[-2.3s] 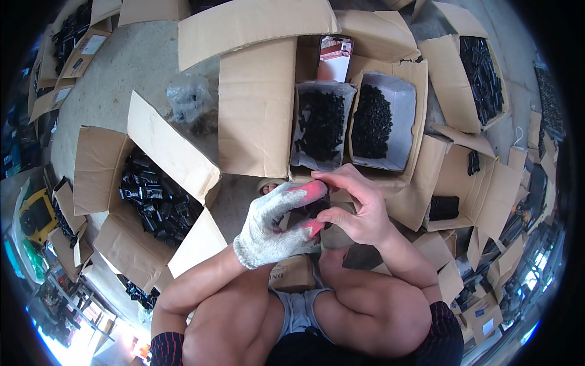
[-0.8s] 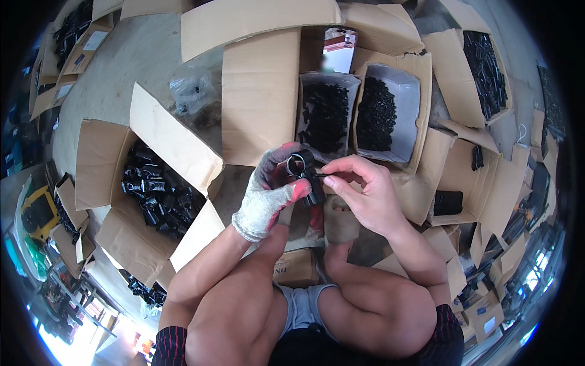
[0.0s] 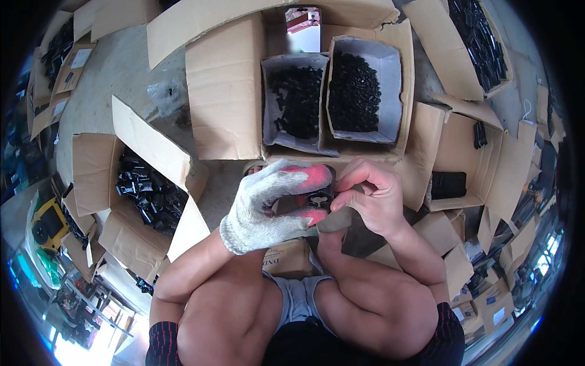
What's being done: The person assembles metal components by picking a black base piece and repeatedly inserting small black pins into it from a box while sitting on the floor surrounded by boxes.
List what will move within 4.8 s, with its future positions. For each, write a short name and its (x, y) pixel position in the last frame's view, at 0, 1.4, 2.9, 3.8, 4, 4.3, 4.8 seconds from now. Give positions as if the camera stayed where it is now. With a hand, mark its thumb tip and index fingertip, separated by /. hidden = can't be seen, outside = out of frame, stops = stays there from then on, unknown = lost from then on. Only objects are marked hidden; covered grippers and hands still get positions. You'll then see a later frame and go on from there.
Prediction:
black metal pipe joint assembly: (315, 194) (314, 146) (287, 144) (294, 144) stops
left hand: (316, 221)/(320, 177) (308, 166)/(286, 128) (292, 168)/(279, 147) (298, 171)/(284, 146) (298, 169)/(284, 145) (299, 166)/(285, 145) (296, 159)/(287, 143)
right hand: (330, 201)/(340, 191) (324, 159)/(316, 139) (309, 164)/(310, 153) (314, 154)/(312, 146) (312, 158)/(310, 148) stops

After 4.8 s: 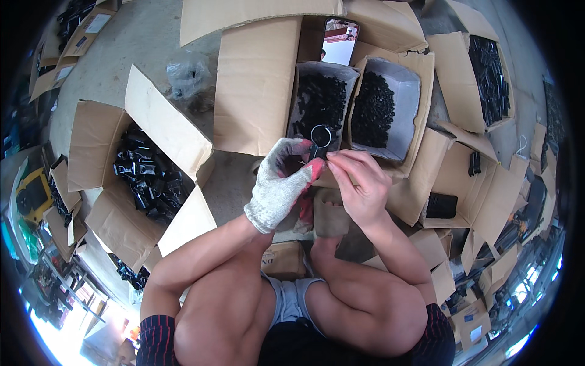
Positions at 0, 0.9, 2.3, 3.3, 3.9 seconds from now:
black metal pipe joint assembly: (318, 146) (327, 146) (334, 156) hidden hidden
black metal clamp half: (474, 164) (474, 164) (474, 164) (456, 152) (489, 221)
left hand: (318, 164)/(309, 146) (331, 176)/(317, 147) (332, 182)/(330, 158) (138, 201)/(142, 188) outside
right hand: (333, 163)/(333, 155) (336, 151)/(343, 156) (338, 175)/(349, 170) (449, 157)/(460, 160) (495, 207)/(490, 186)

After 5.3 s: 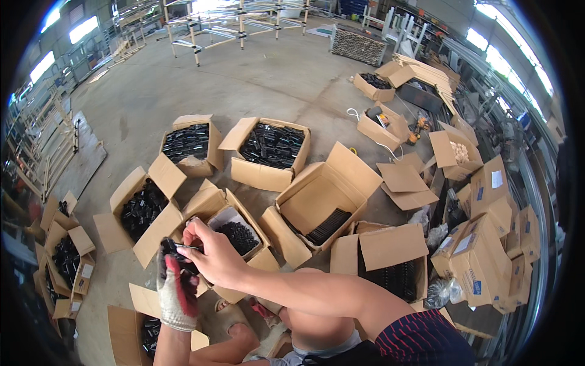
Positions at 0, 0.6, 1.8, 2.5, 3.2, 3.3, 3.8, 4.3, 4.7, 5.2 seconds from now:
black metal clamp half: (186, 259) (180, 257) (233, 247) (178, 260) (183, 262) (184, 263) (190, 267) (186, 267) (184, 272) (153, 251)
black metal clamp half: (171, 252) (159, 257) (153, 260) (194, 259) (198, 261) (200, 263) (207, 266) hidden hidden hidden
left hand: (167, 254)/(173, 245) (161, 258)/(150, 237) (166, 260)/(143, 242) (208, 278)/(186, 244) (216, 280)/(187, 243) (217, 282)/(192, 245) (222, 285)/(199, 247) (222, 285)/(201, 254) (225, 291)/(206, 260) (145, 257)/(140, 231)
right hand: (180, 247)/(188, 240) (183, 254)/(189, 247) (237, 228)/(234, 226) (202, 269)/(197, 241) (206, 275)/(200, 243) (208, 275)/(201, 243) (215, 279)/(209, 247) (216, 280)/(209, 250) (218, 285)/(210, 255) (212, 229)/(204, 216)

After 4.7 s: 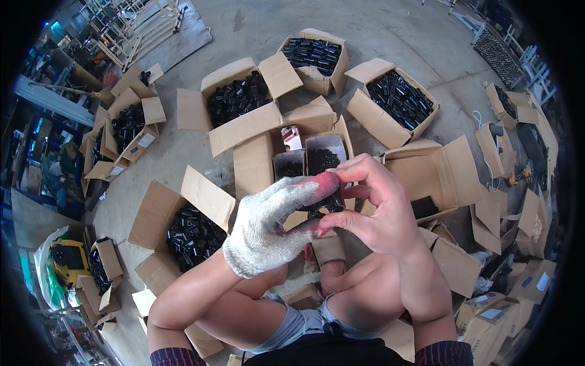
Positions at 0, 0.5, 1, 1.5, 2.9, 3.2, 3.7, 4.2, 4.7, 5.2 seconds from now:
black metal clamp half: (327, 197) (255, 142) (230, 182) (253, 193) (272, 188) (279, 193) (279, 196) (279, 191) (281, 191) (283, 192)
small black nut: hidden hidden hidden hidden hidden hidden hidden (304, 178) (286, 190) (289, 191)
left hand: (320, 231)/(324, 184) (243, 146)/(244, 113) (221, 183)/(219, 168) (246, 193)/(243, 183) (274, 194)/(256, 179) (278, 191)/(283, 194) (274, 197)/(281, 197) (274, 198)/(276, 195) (279, 197)/(279, 195) (282, 199)/(280, 196)
right hand: (322, 221)/(333, 181) (354, 151)/(344, 130) (307, 169)/(307, 167) (286, 179)/(285, 177) (276, 202)/(278, 190) (285, 202)/(287, 196) (331, 177)/(331, 174) (307, 177)/(308, 175) (289, 191)/(289, 186) (291, 192)/(291, 188)

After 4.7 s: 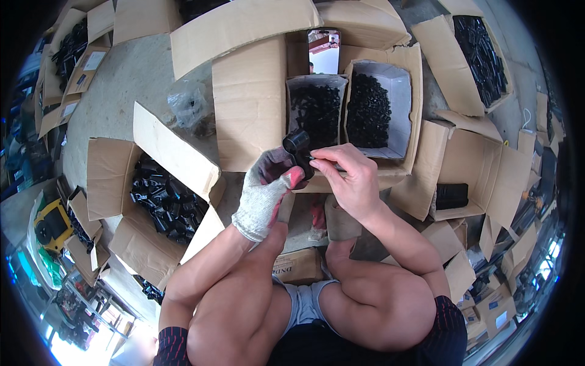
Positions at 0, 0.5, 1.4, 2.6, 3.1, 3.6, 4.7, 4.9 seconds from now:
black metal clamp half: (300, 154) (303, 155) (317, 152) (299, 167) (312, 167) (317, 168) hidden hidden
left hand: (297, 170)/(294, 158) (301, 171)/(295, 156) (314, 169)/(307, 151) (301, 185)/(293, 171) (312, 189)/(302, 174) (304, 181)/(300, 165) (136, 359)/(148, 350) outside
right hand: (316, 162)/(317, 153) (318, 161)/(320, 152) (333, 157)/(331, 151) (314, 181)/(322, 173) (317, 184)/(328, 179) (320, 184)/(332, 178) (398, 274)/(415, 262) (405, 270)/(419, 261)

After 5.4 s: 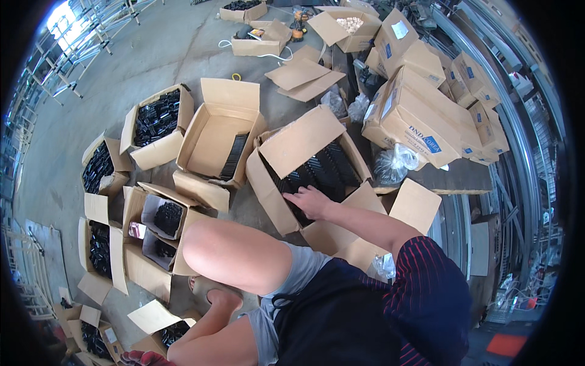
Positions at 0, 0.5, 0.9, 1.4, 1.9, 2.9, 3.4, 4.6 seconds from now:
nested stack of black metal pieces: (234, 156) (234, 156) (234, 156) (234, 156) (234, 156) (240, 160) (237, 158) (220, 148)
left hand: outside/(124, 359) outside/(128, 365) outside outside outside outside/(139, 360) outside/(138, 360) (136, 362)/(135, 351)
right hand: (304, 209)/(285, 195) (308, 181)/(306, 164) (306, 189)/(305, 173) (301, 201)/(299, 182) (226, 192)/(216, 186) (247, 176)/(232, 144) (241, 176)/(232, 151) (214, 160)/(217, 153)

